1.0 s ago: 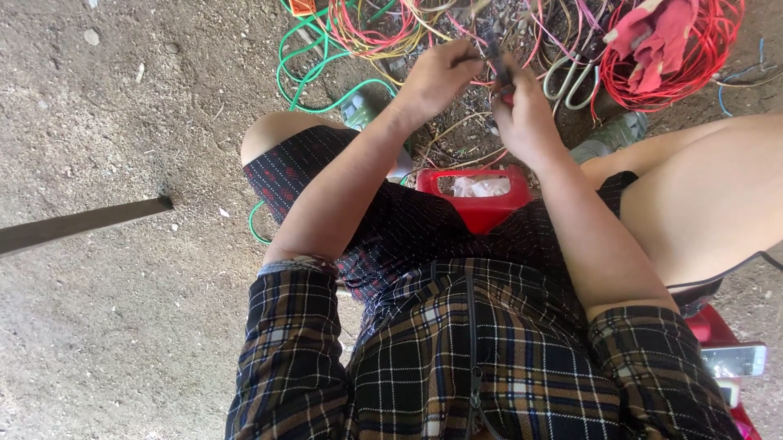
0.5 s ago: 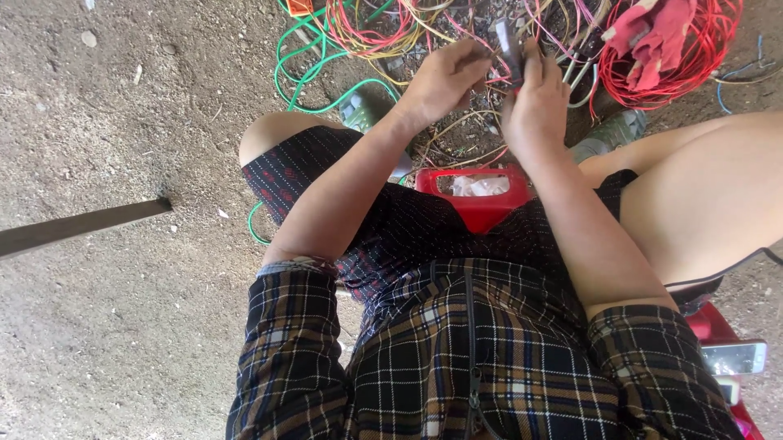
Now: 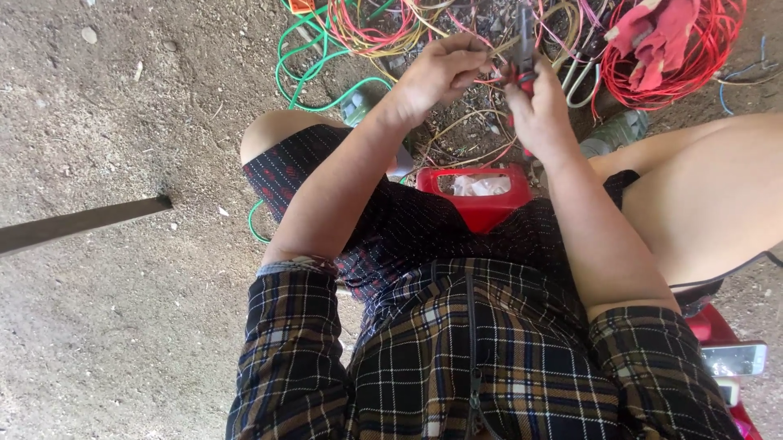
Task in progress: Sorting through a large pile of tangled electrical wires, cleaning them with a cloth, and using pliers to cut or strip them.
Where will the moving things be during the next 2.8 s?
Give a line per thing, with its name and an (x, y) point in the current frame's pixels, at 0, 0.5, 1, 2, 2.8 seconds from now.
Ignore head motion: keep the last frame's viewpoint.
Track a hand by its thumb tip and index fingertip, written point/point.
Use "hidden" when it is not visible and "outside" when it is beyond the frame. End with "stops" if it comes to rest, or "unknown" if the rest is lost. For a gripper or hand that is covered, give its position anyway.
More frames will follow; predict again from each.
red-handled pliers: (526, 61) (502, 67) (522, 58) (495, 71) (504, 63)
left hand: (485, 58)/(484, 69) (485, 57)/(487, 66) (486, 62)/(489, 70) (476, 70)/(474, 86) (477, 59)/(478, 63)
right hand: (507, 86)/(506, 76) (500, 93)/(515, 43) (520, 82)/(542, 36) (503, 96)/(512, 47) (513, 92)/(523, 49)

